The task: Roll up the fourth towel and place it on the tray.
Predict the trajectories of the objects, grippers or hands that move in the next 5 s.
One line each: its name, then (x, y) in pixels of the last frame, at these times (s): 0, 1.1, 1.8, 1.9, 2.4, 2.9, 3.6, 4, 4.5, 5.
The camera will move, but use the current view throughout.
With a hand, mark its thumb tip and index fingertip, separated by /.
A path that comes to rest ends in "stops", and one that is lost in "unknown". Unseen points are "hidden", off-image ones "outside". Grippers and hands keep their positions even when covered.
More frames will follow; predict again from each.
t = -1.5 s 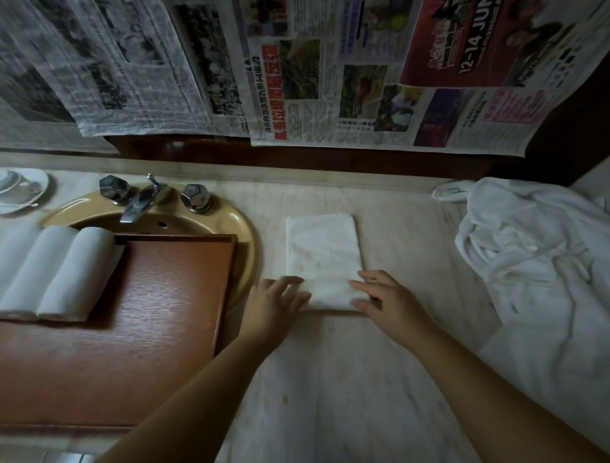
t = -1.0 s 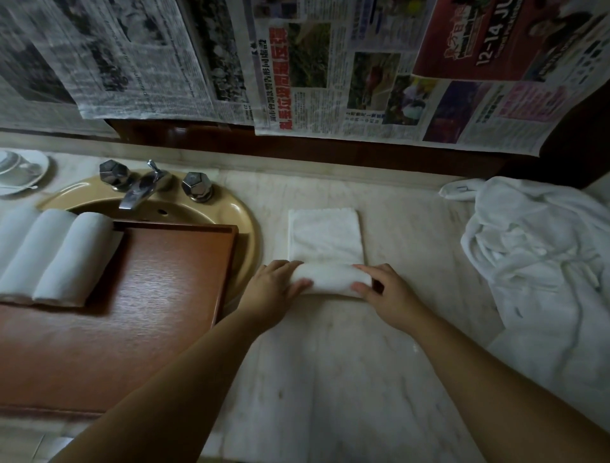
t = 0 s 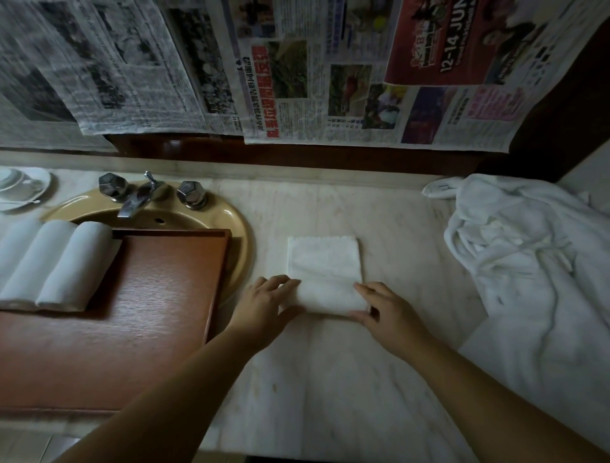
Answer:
white hand towel: (325, 283) (329, 307) (331, 298) (329, 302) (329, 293) (328, 292) (318, 285) (312, 303) (242, 294) (125, 276)
left hand: (303, 304)/(295, 279) (309, 324)/(299, 300) (310, 313)/(303, 290) (307, 323)/(299, 291) (305, 281)/(297, 280) (309, 308)/(299, 275) (307, 282)/(277, 291) (297, 268)/(268, 275) (239, 240)/(217, 221) (130, 219)/(126, 225)
right hand: (351, 313)/(357, 285) (354, 325)/(357, 300) (352, 316)/(360, 293) (353, 323)/(359, 295) (353, 282)/(353, 282) (329, 320)/(355, 278) (345, 311)/(349, 285) (338, 347)/(337, 314) (221, 312)/(234, 266) (82, 252)/(114, 275)

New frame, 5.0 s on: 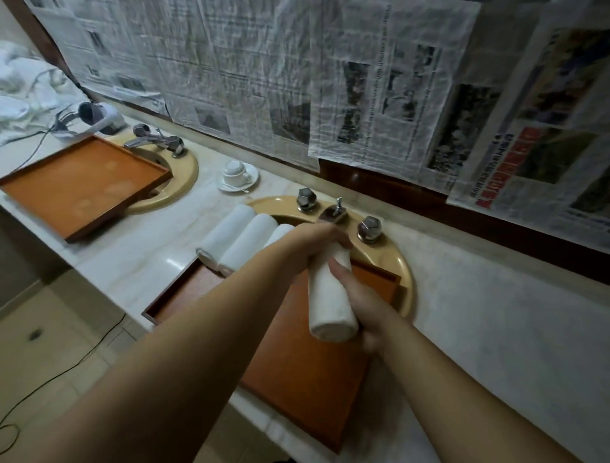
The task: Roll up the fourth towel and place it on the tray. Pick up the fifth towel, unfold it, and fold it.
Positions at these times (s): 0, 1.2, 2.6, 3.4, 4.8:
white hand towel: (331, 291) (293, 264) hidden hidden (297, 262)
left hand: (353, 246)/(335, 245) (269, 251)/(270, 246) outside outside unknown
right hand: (326, 264)/(320, 285) (287, 248)/(318, 255) outside outside unknown

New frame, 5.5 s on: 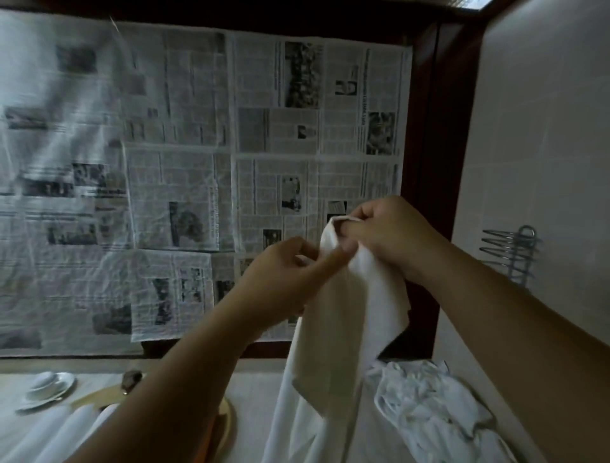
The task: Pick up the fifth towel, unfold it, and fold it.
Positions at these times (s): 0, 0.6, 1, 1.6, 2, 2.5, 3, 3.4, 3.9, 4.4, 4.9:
white hand towel: (341, 344) (371, 404) outside outside outside outside outside (306, 454) (305, 452) (296, 458) (281, 445)
left hand: (352, 246)/(330, 265) (349, 306)/(327, 300) (312, 354)/(308, 333) (278, 392)/(277, 393) (252, 422)/(248, 421) (255, 458)/(250, 457) (259, 405)/(256, 408) (263, 377)/(250, 386) (371, 433)/(348, 444) (327, 436)/(330, 446) (276, 443)/(267, 462)
right hand: (331, 223)/(341, 233) (328, 279)/(350, 292) (336, 343)/(355, 340) (385, 413)/(397, 412) (399, 443)/(402, 435) outside (349, 408)/(356, 411) (341, 380)/(351, 387) (340, 386)/(349, 394) (327, 369)/(333, 378) (268, 411)/(268, 395)

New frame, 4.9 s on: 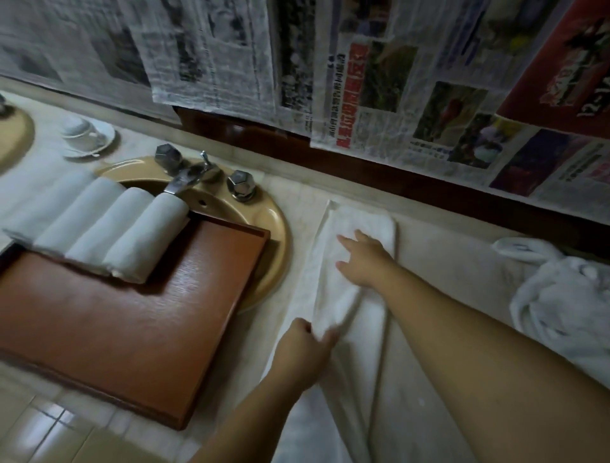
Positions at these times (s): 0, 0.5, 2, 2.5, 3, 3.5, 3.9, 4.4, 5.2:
white hand towel: (343, 325) (329, 355) (318, 348) (314, 350) (302, 387) (310, 361) (310, 358) (310, 365) (313, 350)
left hand: (336, 321)/(319, 335) (317, 406)/(304, 410) (241, 402)/(233, 426) (245, 461)/outside outside outside (294, 427)/(259, 406) (326, 454)/(253, 410) (331, 424)/(264, 381)
right hand: (337, 259)/(342, 235) (334, 262)/(339, 233) (330, 209)/(339, 210) (332, 211)/(341, 201) (314, 244)/(325, 227) (316, 252)/(324, 228) (302, 287)/(300, 260) (324, 298)/(307, 269) (293, 306)/(310, 255)

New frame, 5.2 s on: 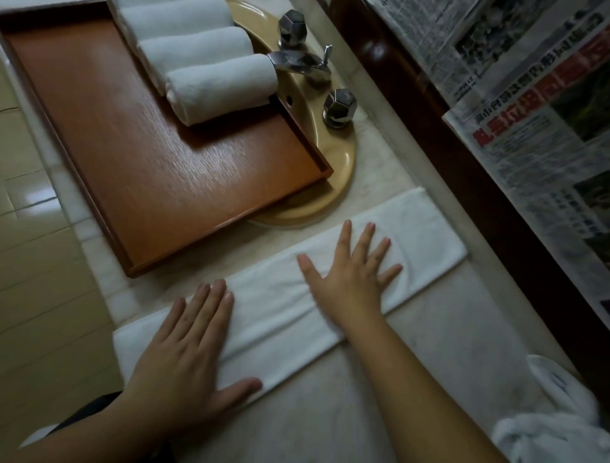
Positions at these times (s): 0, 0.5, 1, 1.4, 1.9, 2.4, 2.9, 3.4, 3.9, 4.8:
white hand towel: (291, 307) (299, 295) (295, 302) (297, 302) (297, 292) (316, 286) (323, 289) (312, 290) (302, 304) (295, 318)
left hand: (257, 382)/(228, 297) (262, 377)/(243, 296) (259, 388)/(234, 295) (263, 392)/(237, 296) (267, 381)/(243, 295) (264, 368)/(251, 283) (239, 396)/(229, 294) (241, 392)/(232, 290) (120, 398)/(182, 354) (151, 348)/(175, 347)
right hand: (303, 255)/(353, 224) (361, 225)/(398, 200) (259, 341)/(252, 294) (382, 232)/(396, 209) (296, 266)/(336, 230) (329, 256)/(363, 230) (277, 291)/(304, 257) (339, 248)/(372, 238) (161, 433)/(212, 394) (193, 447)/(195, 430)

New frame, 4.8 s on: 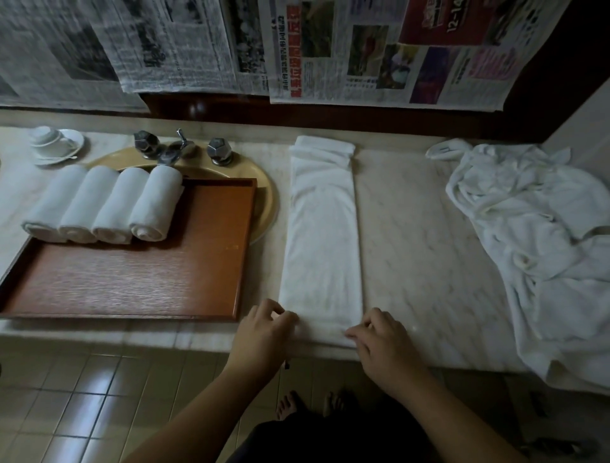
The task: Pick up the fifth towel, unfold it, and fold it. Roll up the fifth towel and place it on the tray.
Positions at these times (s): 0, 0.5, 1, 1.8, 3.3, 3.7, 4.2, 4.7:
white hand towel: (323, 243) (324, 241) (324, 235) (324, 233) (323, 237) (322, 234) stops
left hand: (286, 339)/(295, 321) (280, 338)/(297, 319) (287, 318)/(302, 306) (315, 328)/(321, 316) (281, 333)/(296, 310) (289, 303)/(292, 297) (299, 324)/(311, 313) (316, 313)/(317, 303)
right hand: (355, 340)/(347, 335) (356, 335)/(351, 327) (361, 327)/(338, 311) (348, 334)/(335, 318) (361, 330)/(352, 315) (357, 307)/(350, 303) (351, 321)/(335, 303) (340, 312)/(332, 299)

